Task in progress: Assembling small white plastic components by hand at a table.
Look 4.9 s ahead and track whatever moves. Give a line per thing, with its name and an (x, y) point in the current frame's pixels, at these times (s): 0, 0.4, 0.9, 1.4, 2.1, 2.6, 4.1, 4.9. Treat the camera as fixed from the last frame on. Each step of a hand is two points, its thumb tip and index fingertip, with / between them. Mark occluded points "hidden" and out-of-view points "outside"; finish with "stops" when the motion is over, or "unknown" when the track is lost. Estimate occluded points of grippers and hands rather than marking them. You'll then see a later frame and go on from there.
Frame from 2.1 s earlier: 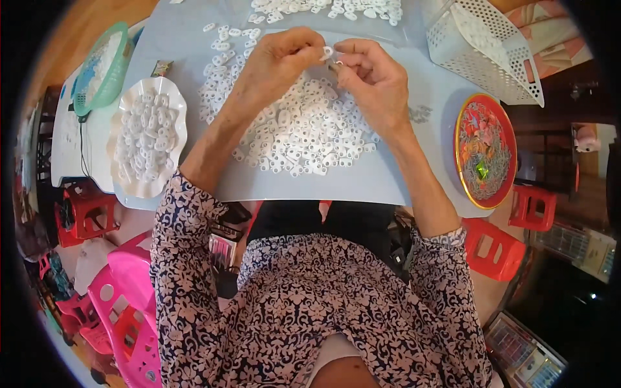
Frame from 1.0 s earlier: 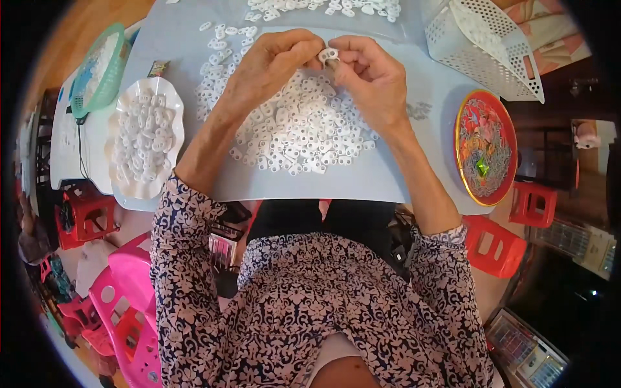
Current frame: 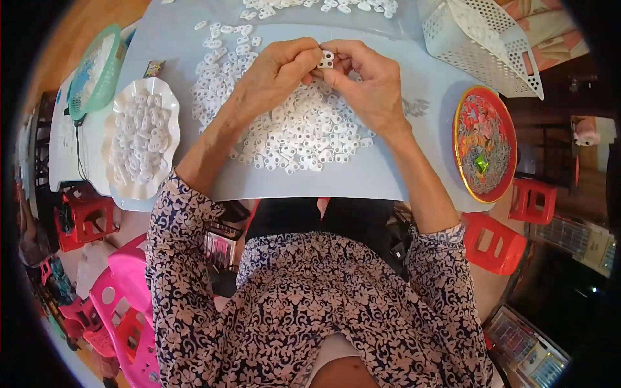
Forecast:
left hand: (317, 49)/(312, 67) (319, 53)/(312, 73) (320, 53)/(313, 69) (321, 55)/(316, 73) (323, 59)/(315, 76) (325, 62)/(319, 66) outside outside
right hand: (321, 73)/(323, 50) (320, 79)/(324, 56) (323, 77)/(329, 57) (327, 75)/(332, 58) (326, 76)/(334, 64) (339, 60)/(333, 50) (277, 50)/(266, 48) (279, 58)/(281, 51)

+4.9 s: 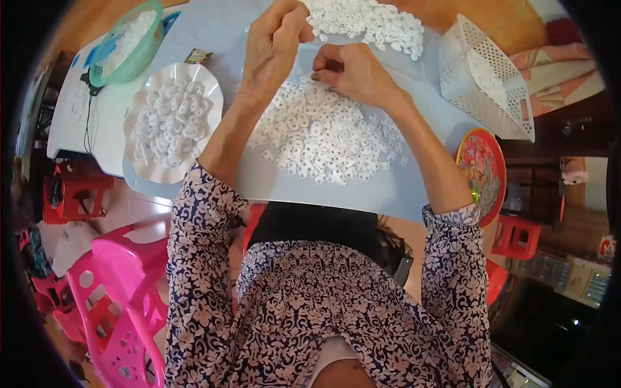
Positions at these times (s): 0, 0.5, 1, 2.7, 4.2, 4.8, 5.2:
small white plastic base piece: (315, 78) (349, 57) (336, 86) (340, 60) (349, 65) (347, 72) (335, 63)
left hand: (300, 9)/(309, 14) (343, 59)/(344, 63) (334, 88)/(339, 80) (331, 51)/(333, 59) (342, 64)/(339, 73) (347, 71)/(345, 80) (336, 64)/(334, 70)
right hand: (321, 78)/(324, 72) (359, 59)/(356, 60) (364, 69)/(361, 64) (350, 66)/(348, 73) (358, 63)/(354, 69) (373, 74)/(372, 77) (425, 112)/(425, 110)

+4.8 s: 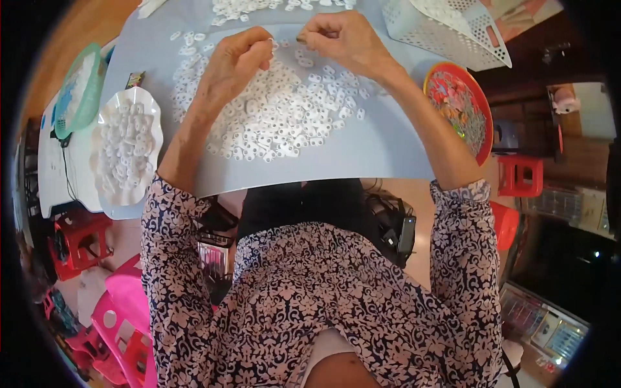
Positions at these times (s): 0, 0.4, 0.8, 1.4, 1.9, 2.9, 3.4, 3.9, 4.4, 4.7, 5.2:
small white plastic base piece: (273, 44) (259, 39) (268, 41) (274, 44) (276, 47) (286, 52) (289, 55) (293, 57) stops
tiny metal spring: hidden hidden hidden (381, 79) (379, 72) (347, 64) (296, 51) (297, 53) (298, 56) hidden hidden
left hand: (271, 43)/(274, 53) (259, 40)/(262, 47) (265, 44)/(267, 51) (271, 47)/(272, 55) (271, 50)/(273, 59) (274, 55)/(277, 61) (282, 57)/(284, 66) (284, 59)/(284, 68) (291, 62)/(292, 70) stops
right hand: (301, 37)/(303, 40) (375, 60)/(376, 59) (389, 80)/(387, 76) (388, 76)/(388, 75) (387, 73)/(385, 70) (359, 65)/(360, 65) (302, 49)/(295, 44) (303, 52)/(298, 38) (303, 54)/(302, 55) stops

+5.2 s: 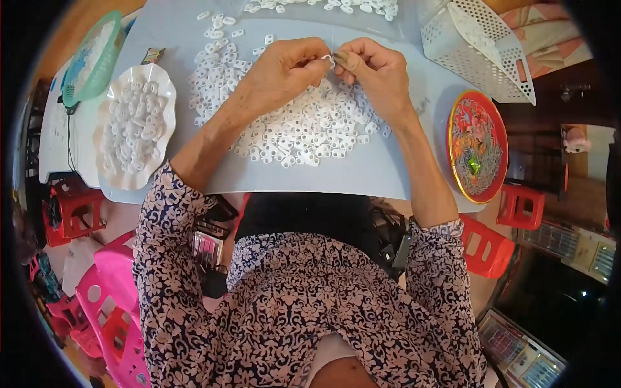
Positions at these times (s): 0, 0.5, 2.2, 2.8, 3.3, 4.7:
small white plastic base piece: (329, 61) (331, 58) (365, 37) (343, 52) stops
white plastic cover piece with holes: hidden hidden (341, 66) (336, 39) (339, 39) (345, 42)
left hand: (325, 65)/(323, 73) (326, 64)/(324, 71) (339, 68)/(336, 61) (325, 29)/(331, 35) (333, 36)/(332, 39) (336, 39)/(332, 56)
right hand: (339, 55)/(336, 59) (343, 51)/(339, 58) (369, 39)/(363, 35) (345, 56)/(344, 38) (345, 57)/(346, 37) (348, 54)/(348, 34)

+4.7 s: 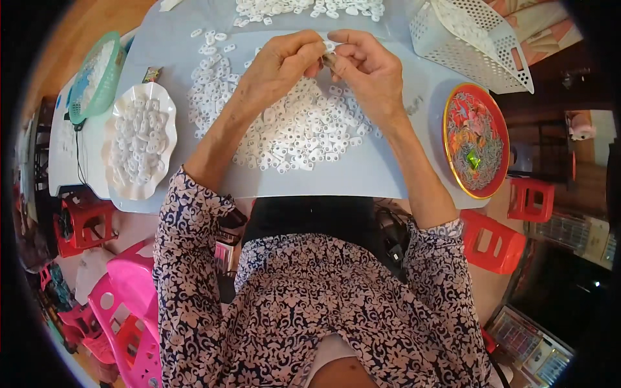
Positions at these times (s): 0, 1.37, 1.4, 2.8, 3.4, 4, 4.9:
left hand: (320, 45)/(319, 62) (324, 48)/(322, 65) (324, 48)/(322, 65) (325, 48)/(319, 68) (326, 58)/(319, 66) (279, 16)/(293, 27) (280, 20)/(291, 34)
right hand: (333, 59)/(332, 39) (322, 68)/(334, 53) (321, 68)/(334, 54) (330, 60)/(328, 52) (340, 53)/(333, 48) (469, 26)/(471, 19) (328, 55)/(327, 50)

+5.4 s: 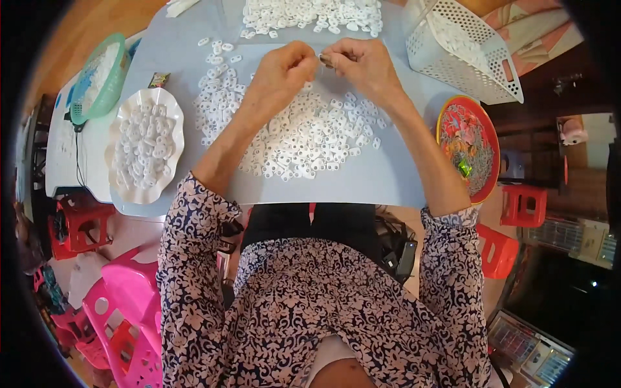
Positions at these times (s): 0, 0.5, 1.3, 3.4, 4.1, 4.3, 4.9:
small white plastic base piece: (318, 56) (322, 59) (310, 62) (330, 81) (333, 83) (333, 83) (341, 82)
left hand: (306, 54)/(309, 62) (315, 58)/(317, 68) (305, 56)/(310, 61) (323, 78)/(324, 87) (326, 81)/(325, 89) (328, 80)/(328, 90) (335, 82)/(336, 90)
right hand: (330, 56)/(327, 57) (333, 52)/(327, 57) (411, 86)/(411, 85) (344, 80)/(340, 67) (343, 82)/(342, 69) (345, 81)/(342, 71) (344, 74)/(344, 80)

